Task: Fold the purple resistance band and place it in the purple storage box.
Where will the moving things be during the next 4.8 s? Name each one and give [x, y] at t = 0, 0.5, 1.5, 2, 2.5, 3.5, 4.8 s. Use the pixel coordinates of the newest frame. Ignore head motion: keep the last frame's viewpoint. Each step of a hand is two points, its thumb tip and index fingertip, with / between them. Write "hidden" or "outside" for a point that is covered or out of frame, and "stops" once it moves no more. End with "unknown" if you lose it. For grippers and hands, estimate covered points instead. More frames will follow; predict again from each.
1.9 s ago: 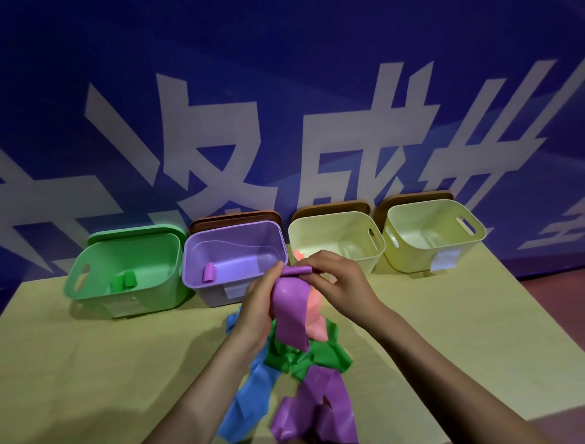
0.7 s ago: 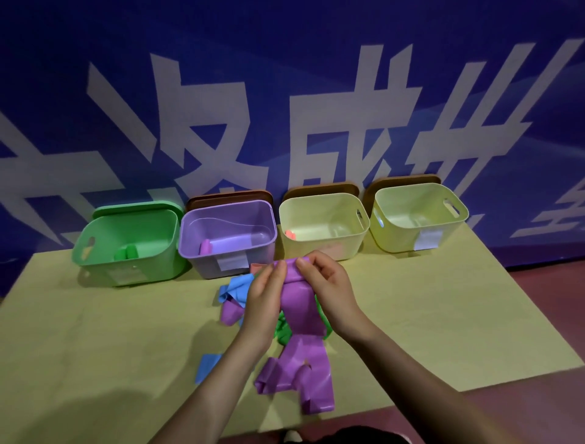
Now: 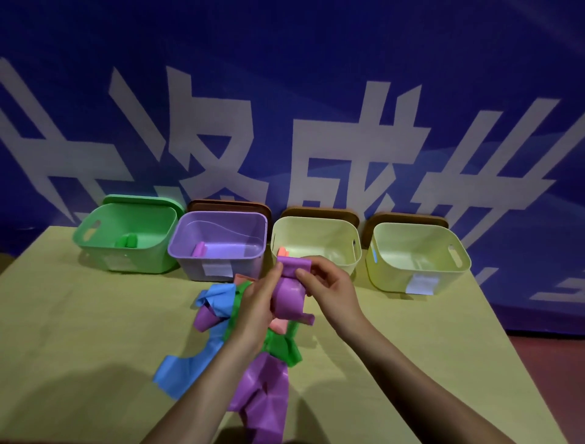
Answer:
purple resistance band: [290, 291] [280, 293] [244, 293] [232, 303] [218, 304] [232, 295] [244, 274]
left hand: [289, 262]/[297, 265] [274, 253]/[292, 265] [244, 267]/[253, 272] [236, 276]/[244, 293] [220, 276]/[230, 291] [228, 289]/[240, 283] [238, 272]/[248, 268]
right hand: [298, 273]/[293, 265] [289, 271]/[279, 259] [257, 273]/[249, 283] [247, 283]/[241, 293] [226, 279]/[229, 280] [245, 280]/[253, 258] [259, 271]/[261, 253]

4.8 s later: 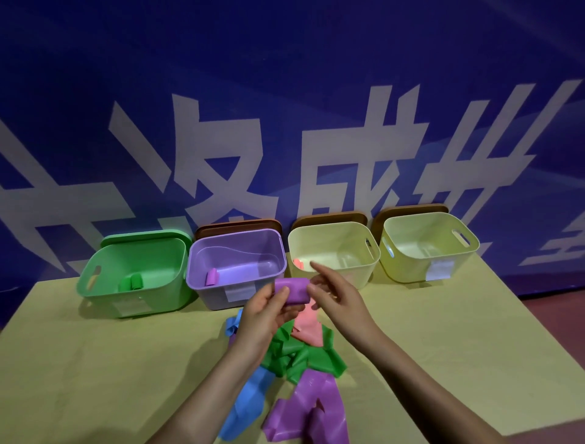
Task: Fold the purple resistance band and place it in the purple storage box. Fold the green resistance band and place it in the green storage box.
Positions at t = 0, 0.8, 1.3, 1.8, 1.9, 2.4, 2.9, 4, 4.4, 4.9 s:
purple resistance band: [292, 291] [248, 244] [233, 249] [227, 274] [227, 274] [225, 278] [224, 277] [225, 273] [225, 273] hidden
green resistance band: [287, 350] [287, 350] [287, 350] [287, 350] [287, 350] [287, 350] [287, 350] [287, 350] [275, 340] [273, 330]
left hand: [286, 290]/[295, 284] [244, 247]/[247, 253] [200, 253]/[202, 248] [191, 264]/[193, 253] [192, 264]/[193, 253] [195, 265]/[194, 255] [194, 266]/[194, 257] [256, 307]/[260, 308] [265, 306]/[264, 312] [263, 312]/[263, 314]
right hand: [308, 285]/[305, 266] [256, 239]/[250, 251] [234, 247]/[231, 250] [223, 274]/[229, 272] [222, 274]/[228, 271] [220, 271]/[225, 271] [224, 269]/[229, 274] [297, 301]/[295, 310] [282, 317]/[282, 318] [283, 316]/[281, 315]

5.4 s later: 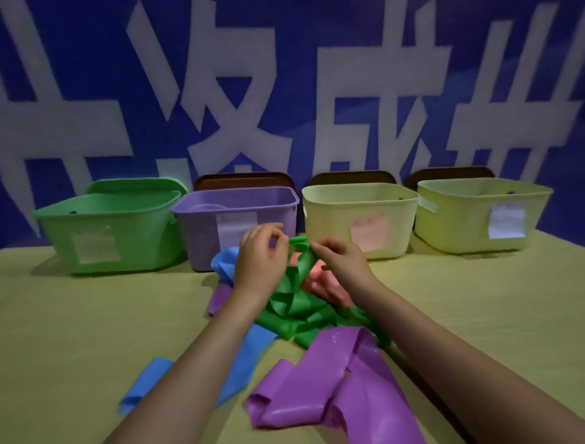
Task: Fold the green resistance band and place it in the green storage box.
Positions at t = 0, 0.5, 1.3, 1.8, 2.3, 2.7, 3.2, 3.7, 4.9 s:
green resistance band: [292, 286] [296, 287] [297, 281] [320, 266] [305, 257] [297, 258] [279, 248] [284, 254] [259, 260]
left hand: [284, 232]/[286, 241] [283, 234]/[286, 242] [286, 239]/[299, 238] [312, 228]/[315, 246] [279, 215]/[296, 217] [256, 213]/[282, 214] [223, 206]/[246, 200] [185, 208]/[212, 202] [177, 234]/[185, 236]
right hand: [313, 247]/[310, 254] [299, 246]/[308, 257] [305, 251]/[305, 259] [317, 237]/[309, 229] [299, 257]/[294, 252] [301, 253]/[300, 251] [305, 276]/[310, 273] [314, 271]/[311, 262] [323, 258]/[320, 263]

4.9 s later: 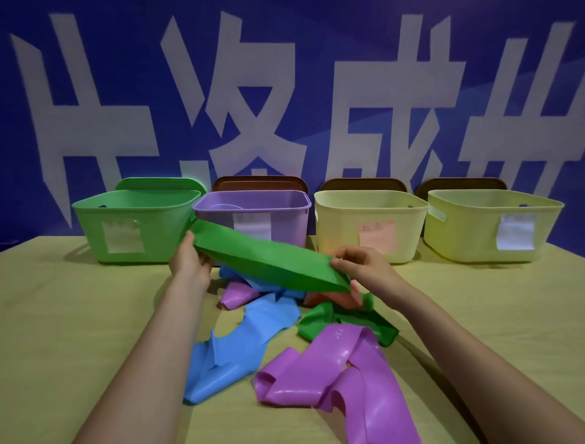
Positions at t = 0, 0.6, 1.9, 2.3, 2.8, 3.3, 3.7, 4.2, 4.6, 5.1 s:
green resistance band: [271, 259] [264, 261] [262, 263] [265, 263] [261, 288] [312, 276] [324, 278] [340, 288] [328, 296] [327, 294]
left hand: [196, 231]/[203, 233] [187, 232]/[203, 228] [187, 226]/[203, 220] [195, 227]/[209, 219] [213, 226]/[225, 219] [305, 230]/[321, 233] [317, 235]/[324, 248] [321, 234]/[334, 246] [313, 233]/[327, 243] [316, 241]/[325, 256]
right hand: [331, 260]/[328, 265] [321, 267]/[317, 236] [327, 280]/[320, 278] [329, 257]/[323, 258] [310, 301]/[321, 309] [324, 242]/[324, 243] [334, 237]/[341, 246] [341, 231]/[342, 231] [331, 238]/[332, 243] [330, 236]/[334, 244]

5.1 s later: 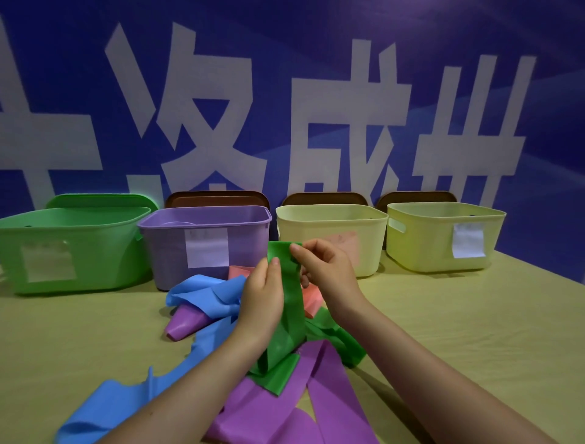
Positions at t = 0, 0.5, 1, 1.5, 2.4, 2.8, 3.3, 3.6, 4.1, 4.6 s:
green resistance band: [288, 313] [284, 309] [277, 316] stops
left hand: [274, 255]/[285, 271] [275, 253]/[293, 261] [269, 243]/[293, 260] [277, 252]/[289, 258] [276, 254]/[290, 258] [275, 262]/[289, 262] [270, 258]/[282, 259] [268, 256]/[283, 260] [278, 258]/[285, 262] [280, 256]/[288, 257]
right hand: [290, 248]/[294, 257] [298, 250]/[291, 245] [301, 258]/[282, 251] [291, 259]/[288, 263] [292, 254]/[287, 259] [294, 259]/[282, 251] [302, 261]/[278, 252] [289, 254]/[282, 267] [289, 260]/[285, 266] [290, 254]/[286, 256]

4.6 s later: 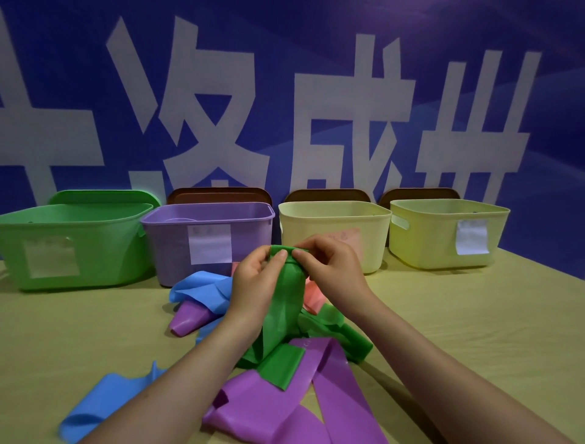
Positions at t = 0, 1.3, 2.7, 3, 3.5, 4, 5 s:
green resistance band: [282, 311] [319, 337] [313, 343] [313, 344] [313, 347] [312, 341] [311, 342]
left hand: [284, 252]/[292, 252] [301, 251]/[312, 260] [275, 254]/[286, 262] [285, 258]/[293, 259] [285, 263]/[295, 266] [287, 260]/[299, 260] [280, 262]/[301, 272]
right hand: [294, 250]/[290, 252] [313, 245]/[308, 247] [292, 259]/[288, 277] [295, 259]/[291, 273] [297, 264]/[288, 255] [300, 257]/[293, 250] [304, 270]/[288, 259]

